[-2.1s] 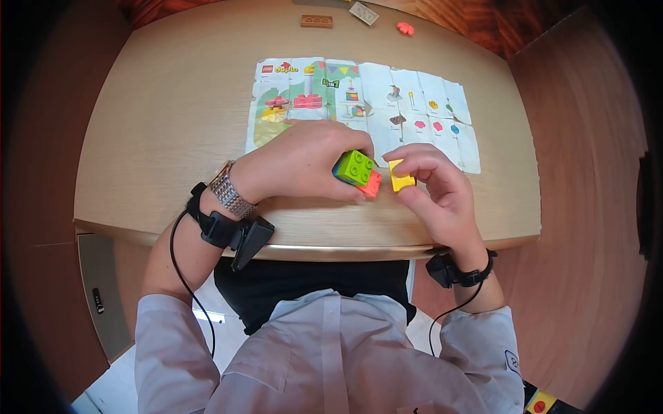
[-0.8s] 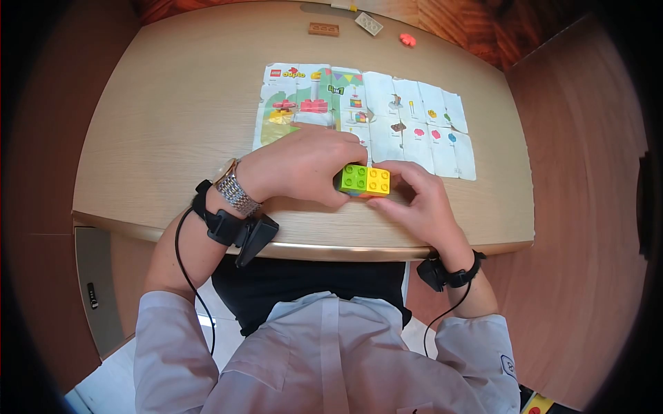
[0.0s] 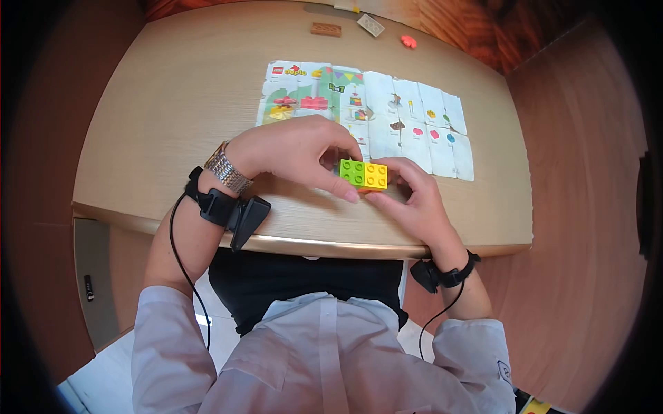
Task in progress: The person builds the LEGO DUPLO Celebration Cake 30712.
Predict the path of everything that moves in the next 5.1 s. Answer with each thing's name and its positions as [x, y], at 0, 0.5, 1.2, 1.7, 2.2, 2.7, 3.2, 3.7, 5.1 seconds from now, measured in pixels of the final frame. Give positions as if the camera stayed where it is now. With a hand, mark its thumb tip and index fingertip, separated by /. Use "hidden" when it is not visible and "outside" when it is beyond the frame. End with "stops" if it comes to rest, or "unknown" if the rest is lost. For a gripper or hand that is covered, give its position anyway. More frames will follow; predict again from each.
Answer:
tan flat plate: [325, 29] [325, 29] [320, 27] [393, 68] [389, 169] [366, 172] [366, 170] [370, 173] [355, 172]
white curved brick: [371, 25] [371, 25] [371, 25] [371, 25] [371, 25] [371, 25] [371, 25] [371, 25] [379, 171]
left hand: [347, 198]/[356, 165] [356, 173]/[344, 167] [354, 171]/[339, 169] [356, 172]/[340, 168] [342, 205]/[348, 169] [344, 199]/[341, 170] [343, 195]/[340, 169] [345, 192]/[354, 167] [345, 193]/[353, 172]
right hand: [368, 200]/[373, 162] [399, 149]/[398, 119] [326, 35]/[329, 17] [399, 65]/[376, 50] [378, 186]/[382, 146] [355, 193]/[361, 156] [361, 181]/[362, 149] [372, 33]/[392, 22] [379, 188]/[372, 157]

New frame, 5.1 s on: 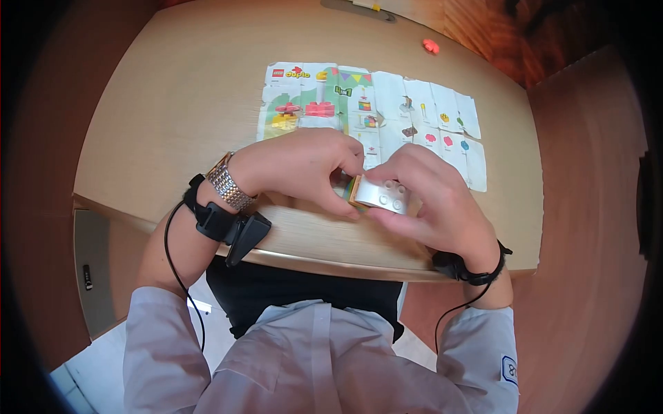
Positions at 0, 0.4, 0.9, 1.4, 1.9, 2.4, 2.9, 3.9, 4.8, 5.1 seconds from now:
stack of green, blue and coral bricks: [350, 190] [349, 191] [365, 204] [356, 209] stops
white curved brick: [380, 195] [379, 196] [378, 187] [368, 191] [367, 187] [368, 190] [368, 187] [368, 188] [359, 190] [358, 190]
coral flower piece: [430, 46] [430, 46] [430, 46] [430, 46] [430, 46] [423, 46] [401, 101] [419, 129] [374, 186] [371, 186]
left hand: [343, 213]/[354, 189] [342, 212]/[348, 190] [342, 206]/[346, 183] [334, 209]/[340, 184] [338, 209]/[335, 181] [339, 211]/[344, 184] [340, 207]/[335, 180] [336, 207]/[336, 182] stops
right hand: [379, 213]/[372, 180] [370, 213]/[367, 176] [405, 168]/[410, 139] [401, 158]/[409, 131] [405, 123]/[413, 99] [418, 52]/[421, 36] [393, 107]/[386, 88] [419, 144]/[402, 109] [378, 201]/[359, 174] [379, 212]/[357, 176]

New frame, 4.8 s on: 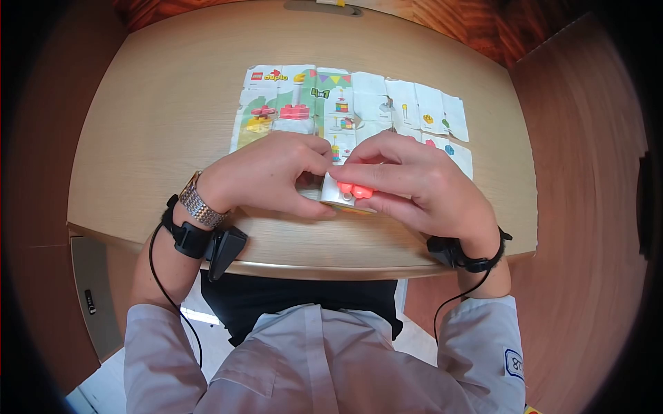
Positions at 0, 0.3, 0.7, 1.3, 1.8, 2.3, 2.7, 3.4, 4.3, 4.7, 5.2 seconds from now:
white curved brick: [342, 193] [340, 193] [347, 190] [354, 187] [360, 191] [356, 193] [355, 191] [351, 190] stops
coral flower piece: [355, 188] [352, 189] [369, 179] [375, 134] [421, 153] [369, 184] [373, 190] [362, 191] stops
left hand: [318, 212]/[326, 187] [318, 212]/[323, 188] [325, 213]/[318, 187] [320, 211]/[319, 184] [323, 214]/[315, 185] [323, 212]/[315, 186] [323, 214]/[312, 187] [324, 215]/[311, 187] [326, 217]/[314, 186] [326, 216]/[320, 185] [326, 217]/[319, 186]
right hand: [361, 204]/[338, 178] [363, 215]/[336, 180] [369, 197]/[345, 160] [374, 146]/[350, 119] [414, 160]/[405, 130] [366, 200]/[359, 171] [366, 207]/[355, 184] [359, 215]/[350, 185] [361, 209]/[350, 174] [358, 212]/[346, 174] [356, 219]/[348, 172]

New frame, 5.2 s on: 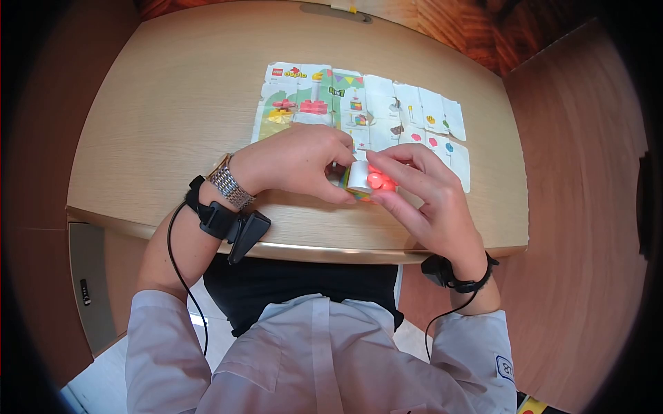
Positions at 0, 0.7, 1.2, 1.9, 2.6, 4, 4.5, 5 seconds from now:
white toy candle with yellow flame: [344, 7] [344, 7] [344, 7] [344, 7] [344, 7] [340, 9] [370, 41] [417, 131]
left hand: [344, 201]/[337, 173] [344, 201]/[341, 166] [340, 201]/[335, 168] [341, 207]/[337, 166] [314, 143]/[294, 128] [318, 146]/[315, 130] [320, 149]/[316, 132] [326, 150]/[318, 134]
right hand: [376, 199]/[372, 156] [384, 129]/[368, 120] [383, 136]/[380, 125] [379, 142]/[376, 127] [377, 144]/[374, 116] [344, 13]/[345, 5] [375, 50]/[378, 43] [423, 134]/[408, 116]

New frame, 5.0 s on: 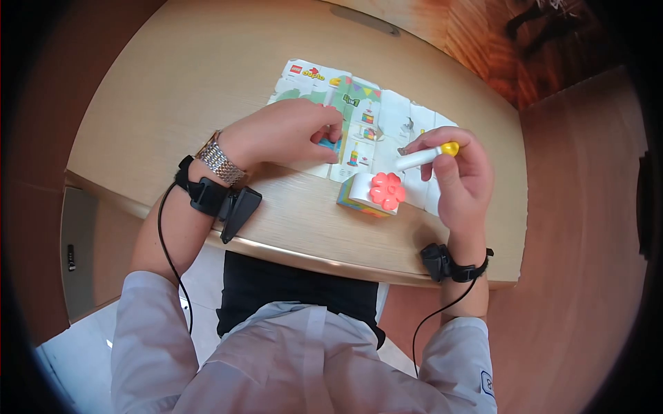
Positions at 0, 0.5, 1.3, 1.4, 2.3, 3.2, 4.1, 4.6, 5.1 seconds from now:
stack of green, blue and coral bricks: [349, 199] [349, 199] [349, 199] [349, 199] [357, 208] [361, 210] [355, 208] stops
white toy candle with yellow flame: [427, 156] [417, 176] [429, 179] [429, 177] [420, 183] [406, 185] stops
left hand: [331, 159]/[326, 141] [332, 158]/[328, 139] [356, 212]/[375, 171] [352, 219]/[375, 181] [347, 209]/[365, 182] [352, 215]/[368, 179] [368, 172]/[358, 172] [363, 154]/[356, 168] [360, 153]/[357, 170]
right hand: [433, 160]/[420, 139] [396, 188]/[395, 149] [393, 195]/[399, 151] [393, 193]/[398, 148] [395, 199]/[389, 163] [410, 231]/[406, 128] [451, 265]/[444, 265] [415, 289]/[412, 287] [394, 308]/[389, 306]

